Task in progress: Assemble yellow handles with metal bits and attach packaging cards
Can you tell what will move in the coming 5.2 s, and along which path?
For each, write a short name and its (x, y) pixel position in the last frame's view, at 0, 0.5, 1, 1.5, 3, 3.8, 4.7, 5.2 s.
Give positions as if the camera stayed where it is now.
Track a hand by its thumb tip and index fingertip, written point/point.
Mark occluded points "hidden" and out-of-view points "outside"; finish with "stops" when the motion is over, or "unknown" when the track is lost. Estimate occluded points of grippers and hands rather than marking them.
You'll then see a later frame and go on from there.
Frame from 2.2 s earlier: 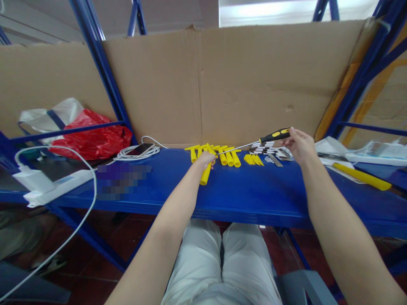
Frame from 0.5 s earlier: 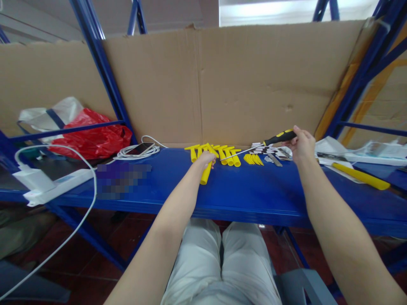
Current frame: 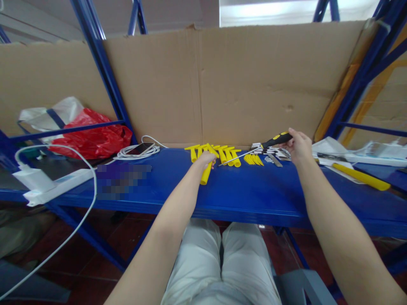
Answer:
black and yellow screwdriver: (264, 145) (242, 161) (235, 167) stops
yellow T-shaped scraper handle: (207, 169) (207, 169) (207, 168) (213, 165) (225, 166) (225, 166) (227, 165) (228, 162)
left hand: (216, 160)/(215, 157) (215, 159)/(217, 157) (216, 159)/(218, 157) (219, 159)/(217, 150) (232, 163)/(239, 156) stops
right hand: (285, 126)/(292, 135) (262, 156)/(264, 159) (253, 163)/(257, 167) (260, 163)/(262, 166) (267, 167)/(266, 169) (267, 166)/(265, 168) (243, 156)/(245, 158) (245, 158)/(246, 160)

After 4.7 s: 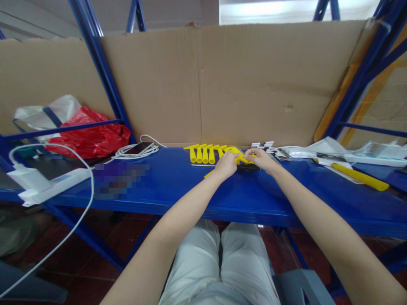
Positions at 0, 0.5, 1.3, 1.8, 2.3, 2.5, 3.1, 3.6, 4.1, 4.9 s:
left hand: (234, 162)/(240, 154) (232, 162)/(241, 154) (232, 159)/(241, 151) (232, 162)/(241, 149) (230, 162)/(242, 149) (228, 160)/(234, 142) (239, 161)/(238, 144) (241, 164)/(240, 147) stops
right hand: (242, 156)/(244, 157) (244, 158)/(245, 160) (243, 154)/(246, 152) (242, 151)/(244, 147) (247, 146)/(247, 146) (267, 149)/(263, 151) (272, 162)/(271, 163) stops

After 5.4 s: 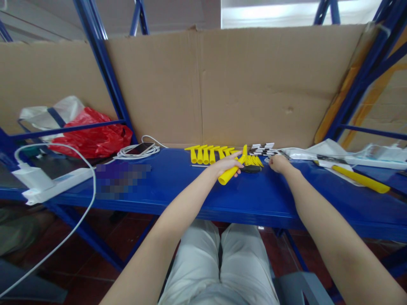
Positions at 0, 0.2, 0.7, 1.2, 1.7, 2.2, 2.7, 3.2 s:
black and yellow screwdriver: (236, 168) (236, 168) (236, 168) (236, 168) (236, 168) (236, 168) (236, 169) (254, 153)
yellow T-shaped scraper handle: (233, 169) (234, 169) (233, 169) (233, 169) (233, 167) (233, 164) (230, 162) (227, 161)
left hand: (241, 167)/(242, 151) (241, 167)/(242, 152) (242, 168)/(244, 152) (242, 168)/(245, 151) (244, 166)/(246, 147) (244, 162)/(244, 144) (239, 158)/(236, 141) (234, 157)/(228, 142)
right hand: (272, 164)/(269, 166) (269, 161)/(265, 163) (245, 152)/(251, 150) (244, 152)/(251, 151) (245, 148)/(248, 149) (243, 152)/(245, 156) (249, 173)/(250, 169) (266, 147)/(270, 148)

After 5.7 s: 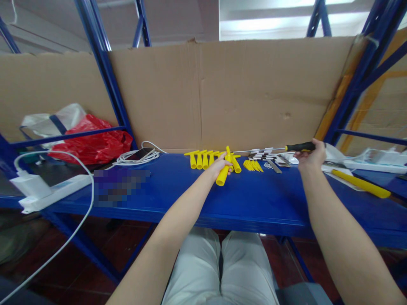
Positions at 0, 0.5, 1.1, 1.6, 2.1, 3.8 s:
black and yellow screwdriver: hidden hidden (284, 147) (278, 147) (274, 146) hidden
left hand: (232, 166)/(225, 151) (231, 165)/(226, 151) (231, 164)/(226, 150) (228, 163)/(222, 149) (226, 162)/(219, 149) (226, 160)/(219, 147)

